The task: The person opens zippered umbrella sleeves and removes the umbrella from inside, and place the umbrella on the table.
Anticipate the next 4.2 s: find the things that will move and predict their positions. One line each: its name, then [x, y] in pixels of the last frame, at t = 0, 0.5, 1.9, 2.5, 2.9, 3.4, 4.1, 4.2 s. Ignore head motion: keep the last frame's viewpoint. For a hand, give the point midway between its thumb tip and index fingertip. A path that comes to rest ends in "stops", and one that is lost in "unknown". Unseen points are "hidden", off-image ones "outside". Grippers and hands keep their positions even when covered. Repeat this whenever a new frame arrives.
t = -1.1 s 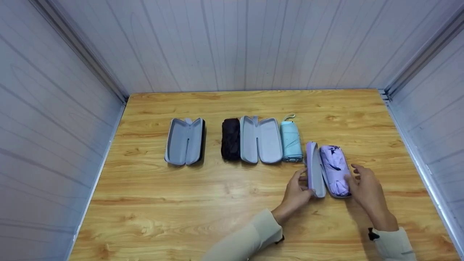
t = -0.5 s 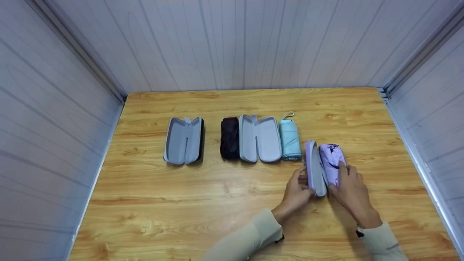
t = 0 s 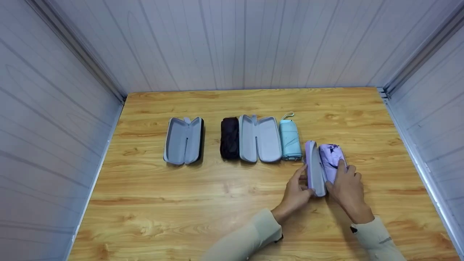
purple folded umbrella: [334, 167] [334, 167] [340, 159] [348, 146] [354, 143] stops
purple zippered case with grey lining: [319, 170] [319, 170] [323, 169] [327, 162] [327, 157] [326, 152] [326, 145] [326, 145]
left hand: [307, 176] [307, 176] [313, 176] [313, 170] [313, 166] [313, 159] [312, 152] [312, 152]
right hand: [334, 170] [336, 168] [345, 164] [355, 153] [360, 149] [364, 147] [360, 147] [360, 147]

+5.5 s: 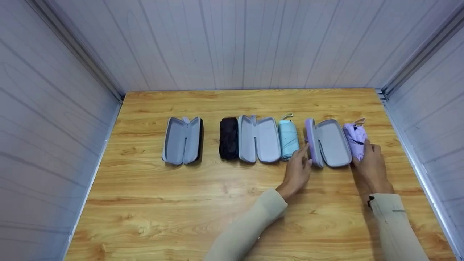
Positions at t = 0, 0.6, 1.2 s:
left hand: [307, 150] [294, 144] [262, 135]

